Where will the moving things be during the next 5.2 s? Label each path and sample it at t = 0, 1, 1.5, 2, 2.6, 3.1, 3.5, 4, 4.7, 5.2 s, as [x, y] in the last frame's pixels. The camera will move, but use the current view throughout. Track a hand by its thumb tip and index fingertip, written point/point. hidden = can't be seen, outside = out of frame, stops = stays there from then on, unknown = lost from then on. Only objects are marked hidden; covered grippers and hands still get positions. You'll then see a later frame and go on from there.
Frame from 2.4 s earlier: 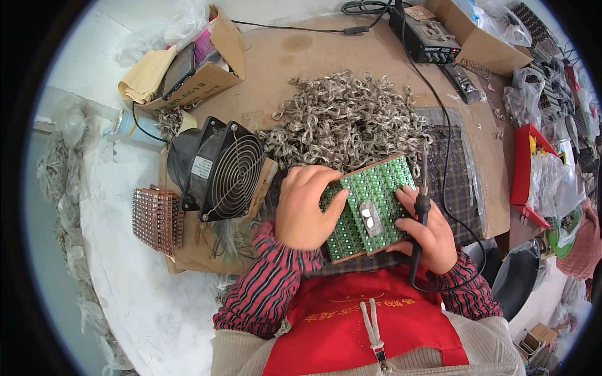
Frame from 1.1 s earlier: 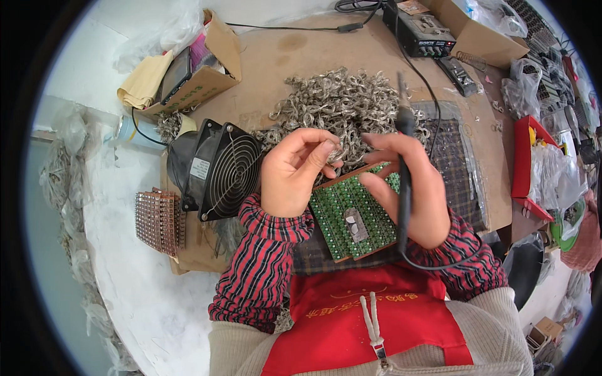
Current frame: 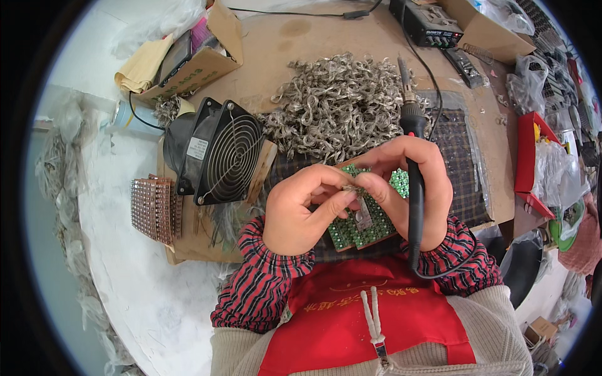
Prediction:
black soldering iron: [414, 150] [411, 169] [430, 167] [393, 194] [400, 197] [408, 193] [401, 195] [402, 198] [359, 227] [358, 225]
small gray plate with solder blobs: [361, 214] [361, 214] [361, 214] [361, 214] [360, 210] [359, 207] [359, 208] [356, 202] stops
small coiled silver wire bundle: [349, 189] [351, 209] [324, 204] [336, 214] [328, 216] [337, 219] [333, 220] [315, 215] [292, 192] [292, 189]
left hand: [350, 196]/[349, 186] [336, 191]/[336, 192] [346, 209]/[341, 208] [350, 218]/[346, 216] [347, 222]/[341, 222] [357, 222]/[353, 224] [351, 222]/[345, 222] [330, 212]/[322, 216] [307, 187]/[303, 190] [308, 187]/[305, 189]
right hand: [356, 181]/[376, 150] [361, 195]/[381, 174] [387, 184]/[400, 170] [371, 221]/[371, 211] [365, 225]/[377, 206] [366, 223]/[381, 202] [369, 222]/[381, 206] [389, 255]/[383, 198] [354, 238]/[345, 228] unknown

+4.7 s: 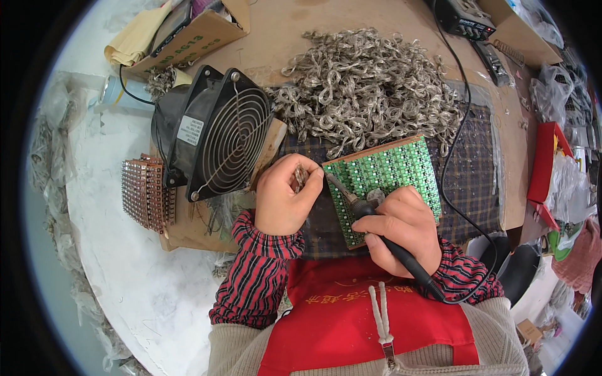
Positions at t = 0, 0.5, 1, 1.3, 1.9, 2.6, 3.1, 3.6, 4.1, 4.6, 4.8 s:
black soldering iron: [376, 226] [376, 223] [375, 221] [379, 222] [381, 219] [377, 221] [381, 219] [408, 219] [451, 198] [452, 122] [488, 129]
small coiled silver wire bundle: hidden hidden hidden hidden hidden hidden hidden hidden hidden [395, 126] [439, 123]
left hand: [318, 173]/[313, 176] [318, 173]/[315, 176] [319, 173]/[315, 175] [319, 172]/[315, 175] [320, 173]/[316, 176] [318, 171]/[314, 177] [318, 171]/[314, 177] [304, 178]/[299, 172] [334, 119]/[329, 117] [376, 130]/[376, 119] [367, 111]/[361, 87]

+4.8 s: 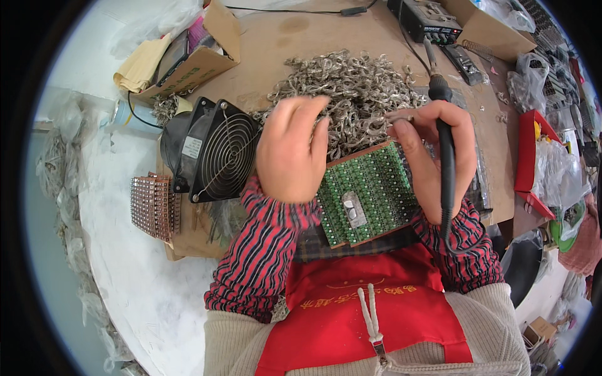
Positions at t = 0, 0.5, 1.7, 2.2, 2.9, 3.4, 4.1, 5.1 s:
black soldering iron: [443, 122] [419, 151] [407, 165] [410, 170] [406, 181] [404, 191] [401, 192] [356, 228]
small coiled silver wire bundle: [395, 125] [353, 161] [338, 178] [343, 188] [330, 203] [321, 217] [323, 212] [287, 194]
left hand: [334, 124]/[327, 104] [361, 169]/[355, 150] [345, 183]/[337, 178] [343, 193]/[336, 179] [352, 206]/[344, 200] [338, 215]/[333, 218] [342, 212]/[335, 214] [303, 187]/[299, 191]
right hand: [394, 128]/[413, 111] [375, 167]/[394, 148] [364, 188]/[381, 167] [366, 194]/[385, 171] [367, 198]/[382, 182] [368, 216]/[379, 202] [366, 215]/[380, 199] [350, 240]/[342, 230]

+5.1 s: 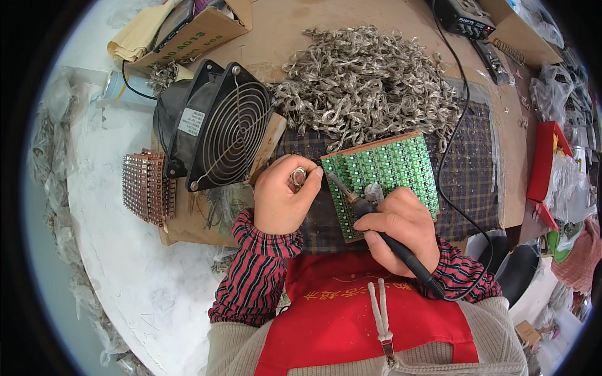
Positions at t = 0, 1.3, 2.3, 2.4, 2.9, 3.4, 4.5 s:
black soldering iron: [376, 224] [378, 219] [439, 197] [445, 190] [428, 107] [464, 126] [448, 156]
small coiled silver wire bundle: hidden hidden hidden hidden [384, 117] [390, 121] [363, 183]
left hand: [317, 171]/[311, 175] [318, 172]/[312, 174] [343, 111]/[327, 114] [342, 107]/[336, 112] [374, 112]/[376, 111] [371, 111]/[377, 117] [378, 188]/[378, 177]
right hand: [367, 235]/[362, 225] [371, 231]/[363, 221] [410, 220]/[416, 189] [422, 212]/[423, 185] [391, 130]/[405, 87] [406, 137]/[429, 126] [397, 175]/[424, 153]

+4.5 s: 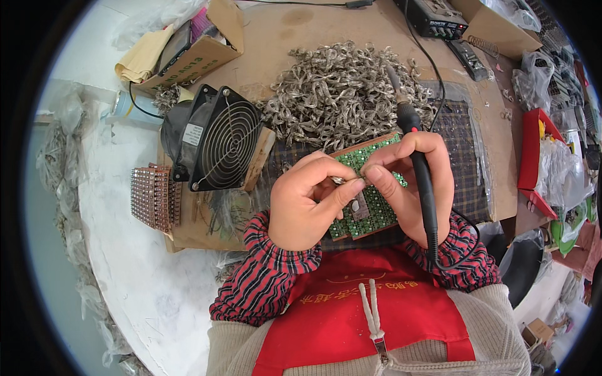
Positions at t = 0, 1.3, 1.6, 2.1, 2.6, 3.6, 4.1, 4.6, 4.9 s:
black soldering iron: [415, 149] [360, 221] [362, 223] [366, 222] [362, 221] [362, 223] [364, 221] [395, 204] [424, 182]
small coiled silver wire bundle: [340, 181] [290, 195] [289, 193] [289, 194] [290, 192] [292, 192] [293, 193] hidden hidden
left hand: [356, 186]/[355, 176] [307, 189]/[303, 188] [309, 185]/[306, 185] [309, 188]/[304, 186] [308, 189]/[304, 188] [308, 193]/[303, 191] [307, 195]/[303, 192] [325, 142]/[323, 134] [336, 127]/[330, 124]
right hand: [370, 172]/[391, 149] [347, 245]/[346, 218] [355, 236]/[347, 222] [357, 234]/[352, 220] [354, 233]/[347, 220] [353, 234]/[347, 221] [354, 234]/[348, 219] [383, 224]/[381, 202] [406, 201]/[410, 170]

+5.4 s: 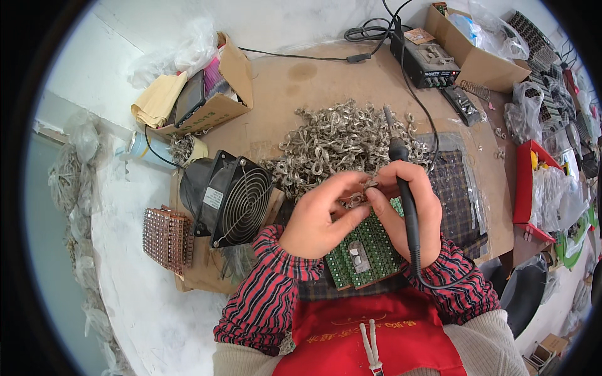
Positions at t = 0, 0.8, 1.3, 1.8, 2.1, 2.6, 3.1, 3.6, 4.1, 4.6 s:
black soldering iron: [403, 179] [406, 204] [402, 222] [400, 228] [399, 233] [400, 248] [367, 284] [370, 281] [370, 281] [365, 280]
small coiled silver wire bundle: [357, 197] [348, 230] [339, 239] [330, 243] [337, 254] [326, 262] [300, 253] stops
left hand: [367, 207]/[365, 181] [361, 232]/[354, 227] [347, 235]/[333, 241] [348, 244]/[346, 241] [355, 257]/[350, 253] [339, 261]/[334, 263] [315, 246]/[313, 244] stops
right hand: [371, 194]/[384, 170] [357, 241]/[373, 210] [364, 243]/[378, 232] [365, 251]/[382, 231] [366, 252]/[378, 242] [368, 269]/[380, 254] [358, 294]/[351, 281] [363, 291]/[355, 282] stops

